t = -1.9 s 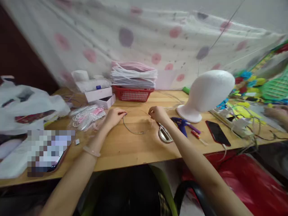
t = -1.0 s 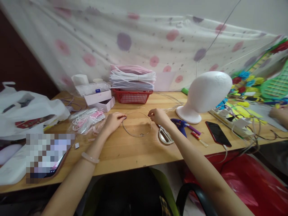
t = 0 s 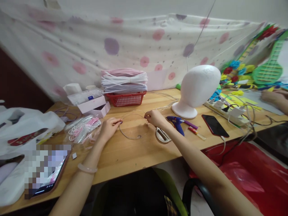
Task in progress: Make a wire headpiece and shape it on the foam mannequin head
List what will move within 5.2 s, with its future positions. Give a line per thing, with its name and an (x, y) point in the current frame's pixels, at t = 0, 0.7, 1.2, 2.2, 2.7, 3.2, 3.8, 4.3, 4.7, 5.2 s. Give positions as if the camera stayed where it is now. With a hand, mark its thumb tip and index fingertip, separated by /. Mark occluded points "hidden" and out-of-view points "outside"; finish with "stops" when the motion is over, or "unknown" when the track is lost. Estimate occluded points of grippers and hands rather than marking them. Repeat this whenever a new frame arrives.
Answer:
left hand: (114, 122)/(116, 122) (113, 122)/(115, 122) (114, 122)/(114, 122) (113, 123)/(115, 122) (115, 124)/(116, 123) (119, 110)/(122, 118) (132, 108)/(131, 112) (129, 111)/(129, 113) (133, 110)/(132, 113) (131, 110)/(131, 113)

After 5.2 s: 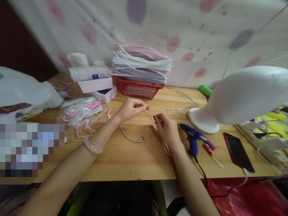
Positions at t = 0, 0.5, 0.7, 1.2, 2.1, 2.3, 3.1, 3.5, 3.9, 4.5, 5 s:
left hand: (141, 108)/(140, 110) (141, 108)/(145, 110) (142, 109)/(147, 111) (147, 110)/(144, 112) (145, 104)/(144, 104) stops
right hand: (147, 118)/(146, 120) (149, 120)/(146, 119) (149, 120)/(146, 119) (147, 120)/(144, 119) (153, 113)/(152, 114) (155, 113)/(153, 114) (154, 114)/(152, 115) (154, 113)/(152, 115) (144, 122)/(147, 125) (147, 123)/(147, 124) (147, 123)/(146, 125)

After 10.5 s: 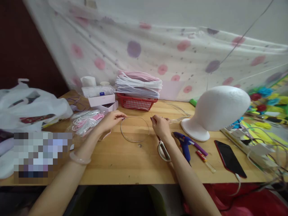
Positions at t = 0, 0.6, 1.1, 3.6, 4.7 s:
thin silver wire headband hoop: (135, 130) (133, 128) (132, 129) (132, 129) (125, 141)
left hand: (116, 119)/(120, 119) (116, 123)/(119, 123) (116, 122)/(119, 121) (110, 119)/(110, 116) (119, 121)/(122, 122)
right hand: (144, 119)/(144, 123) (142, 122)/(139, 121) (141, 123)/(140, 123) (144, 121)/(149, 122) (138, 123)/(138, 125)

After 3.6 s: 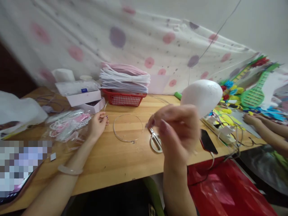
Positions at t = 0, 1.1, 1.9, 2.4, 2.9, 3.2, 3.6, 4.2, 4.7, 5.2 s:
thin silver wire headband hoop: (128, 128) (119, 140) (124, 148) (127, 149) (131, 162) (129, 163) (129, 161) (130, 162) (130, 157) (130, 154)
left hand: (99, 117)/(99, 114) (110, 118)/(112, 119) (114, 123)/(114, 125) (115, 124)/(113, 128) (122, 134)/(125, 138) (121, 135)/(125, 139) (120, 135)/(125, 138) (122, 134)/(122, 137) (119, 131)/(119, 134) (116, 128)/(115, 130)
right hand: (141, 119)/(146, 120) (130, 118)/(130, 121) unknown

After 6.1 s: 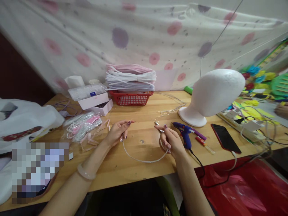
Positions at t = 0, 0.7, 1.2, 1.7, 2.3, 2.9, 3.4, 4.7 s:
thin silver wire headband hoop: (145, 144) (135, 157) (141, 161) (142, 161) (145, 162) (139, 155) (140, 158) (139, 171)
left hand: (124, 123)/(127, 124) (130, 130)/(129, 132) (132, 133)/(132, 137) (133, 134)/(132, 138) (135, 135)/(134, 138) (127, 128)/(127, 132) (129, 130)/(130, 137) (132, 143)/(138, 142)
right hand: (156, 125)/(146, 127) (136, 129)/(133, 141) (133, 130)/(136, 140) (136, 131)/(138, 140) (139, 132)/(139, 140) (149, 129)/(150, 141) (146, 131)/(141, 134) (142, 136)/(139, 134)

